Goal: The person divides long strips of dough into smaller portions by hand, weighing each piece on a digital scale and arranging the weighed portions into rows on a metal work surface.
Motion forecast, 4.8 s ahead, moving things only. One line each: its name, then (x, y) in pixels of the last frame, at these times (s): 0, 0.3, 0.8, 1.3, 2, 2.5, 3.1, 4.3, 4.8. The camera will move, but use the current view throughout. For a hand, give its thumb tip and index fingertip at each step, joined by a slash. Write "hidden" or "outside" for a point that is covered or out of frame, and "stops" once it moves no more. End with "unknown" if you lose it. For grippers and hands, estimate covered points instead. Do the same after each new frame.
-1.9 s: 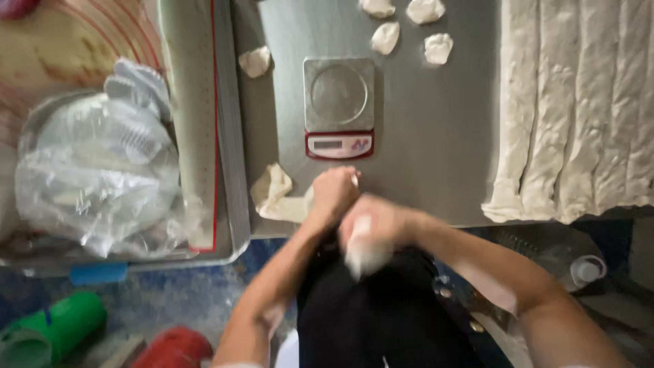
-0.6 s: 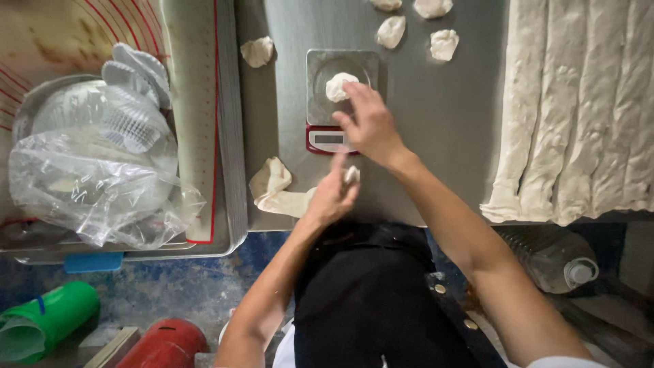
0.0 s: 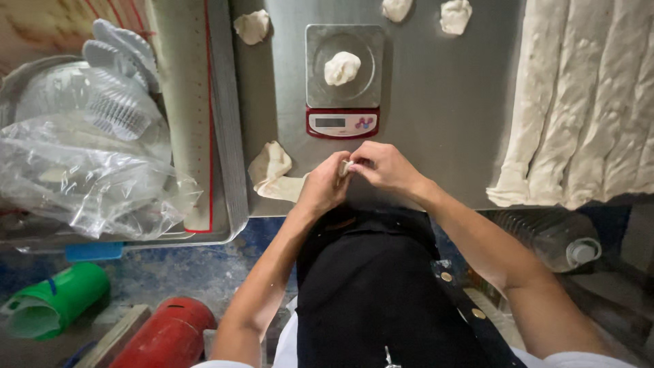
long dough strip: (287, 189) (290, 194) (290, 190) (291, 185) (293, 195) (278, 176) (290, 189) (293, 191) (303, 188)
small dough piece: (342, 67) (342, 67) (333, 63) (395, 23) outside stops
small dough piece: hidden hidden hidden hidden (371, 218) (339, 61) (339, 61) outside outside
left hand: (352, 173)/(346, 158) (355, 176)/(354, 169) (354, 186)/(348, 151) (358, 165)/(359, 155) (356, 169)/(352, 169) (330, 164)/(329, 159) (360, 178)/(356, 164) (362, 191)/(350, 178) (355, 169)/(363, 177)
right hand: (352, 169)/(352, 162) (357, 169)/(357, 165) (327, 69)/(325, 57) outside (351, 193)/(353, 193) (337, 169)/(327, 144) (359, 168)/(358, 167) outside (360, 181)/(363, 158)

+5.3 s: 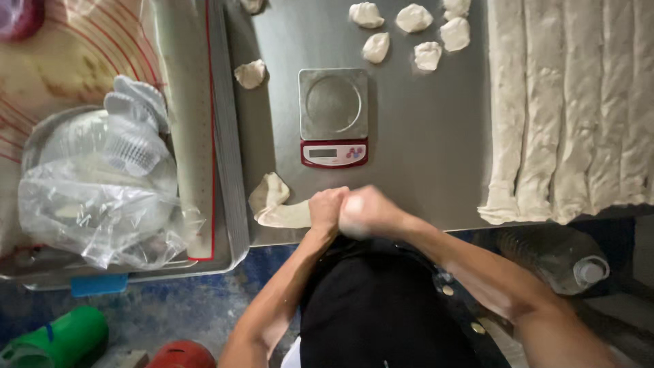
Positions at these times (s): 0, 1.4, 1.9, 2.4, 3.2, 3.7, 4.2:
long dough strip: (290, 215) (292, 217) (276, 215) (292, 212) (283, 213) (297, 214) (293, 213)
small dough piece: (354, 215) (330, 103) (330, 103) (330, 103) (330, 103) (328, 103) (468, 39)
left hand: (347, 192)/(344, 195) (356, 204)/(358, 196) (325, 195)/(307, 172) (359, 203)/(357, 195) (343, 196)/(342, 194) (357, 217)/(356, 182) (341, 196)/(345, 189)
right hand: (338, 216)/(340, 218) (334, 163)/(333, 145) (332, 199)/(324, 184) (364, 116)/(359, 104) (345, 188)/(342, 183) (311, 125)/(321, 78) (461, 47)/(491, 24)

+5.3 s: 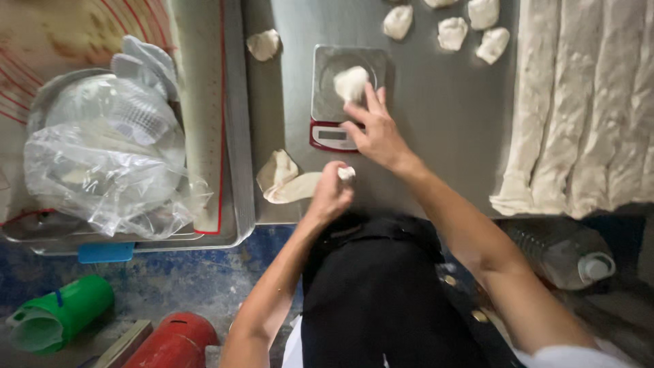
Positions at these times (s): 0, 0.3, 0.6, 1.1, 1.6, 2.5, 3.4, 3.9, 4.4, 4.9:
long dough strip: (297, 188) (294, 186) (302, 184) (301, 183) (327, 188) (327, 188) (327, 188) (303, 185) (308, 186) (311, 188)
small dough piece: (350, 84) (353, 89) (353, 89) (353, 89) (352, 90) (350, 93) (342, 129) (448, 81) stops
small dough piece: hidden hidden hidden hidden hidden hidden hidden hidden (358, 180) (371, 189)
left hand: (350, 186)/(344, 170) (344, 183)/(340, 169) (361, 188)/(357, 178) (367, 195)/(364, 183) (354, 95)/(352, 80) (355, 114)/(346, 94) (337, 143)/(340, 140) (343, 204)/(340, 179) (353, 187)/(359, 180) (356, 178)/(355, 179)
right hand: (343, 129)/(348, 100) (353, 185)/(350, 177) (361, 182)/(360, 182) (376, 92)/(373, 86) (353, 80)/(356, 79) (350, 126)/(351, 111) (340, 132)/(334, 120) (414, 120)/(424, 104) (353, 188)/(358, 170) (360, 175)/(359, 178)

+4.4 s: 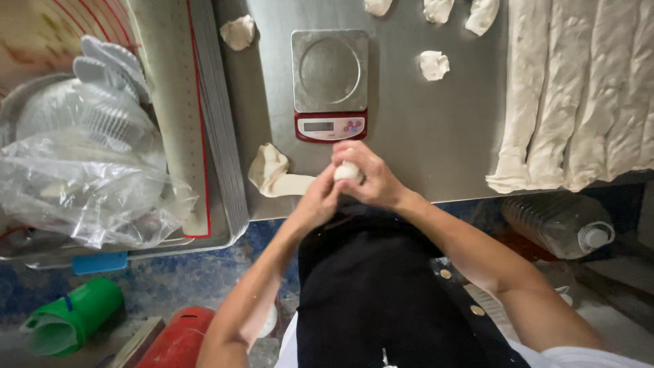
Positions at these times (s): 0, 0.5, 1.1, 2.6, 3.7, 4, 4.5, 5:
long dough strip: (292, 184) (300, 183) (288, 176) (287, 182) (300, 181) stops
small dough piece: (347, 172) (361, 179) (335, 69) (335, 69) outside (399, 19) stops
small dough piece: hidden hidden hidden hidden hidden hidden (369, 160) (345, 249)
left hand: (343, 179)/(349, 172) (347, 168)/(345, 169) (329, 178)/(332, 168) (336, 169)/(342, 172) (334, 186)/(332, 172) (345, 178)/(348, 173) (365, 184)/(355, 156) (350, 178)/(351, 173)
right hand: (340, 182)/(344, 163) (349, 166)/(348, 169) (343, 160)/(338, 141) (343, 168)/(340, 162) outside (353, 158)/(351, 143) (354, 153)/(359, 156) (376, 282)/(360, 231)

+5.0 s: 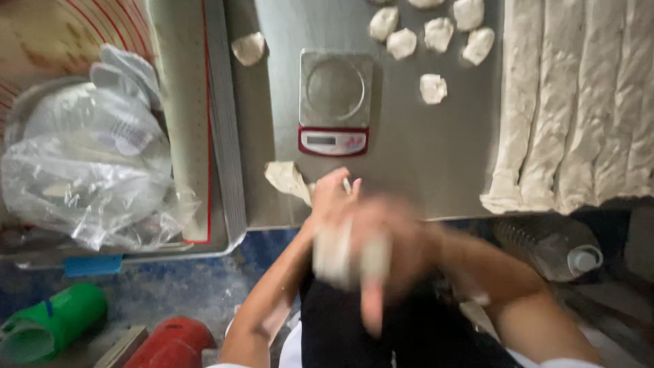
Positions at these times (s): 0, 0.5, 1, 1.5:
long dough strip: (304, 191) (298, 184) (307, 191) (296, 176)
small dough piece: (345, 254) (335, 88) stops
left hand: (349, 188)/(350, 183) (338, 184)/(337, 175) (359, 186)/(355, 183) (324, 171)/(327, 170)
right hand: (374, 287)/(362, 236) (344, 182)/(342, 173) (372, 129)/(368, 107) (337, 153)/(334, 135)

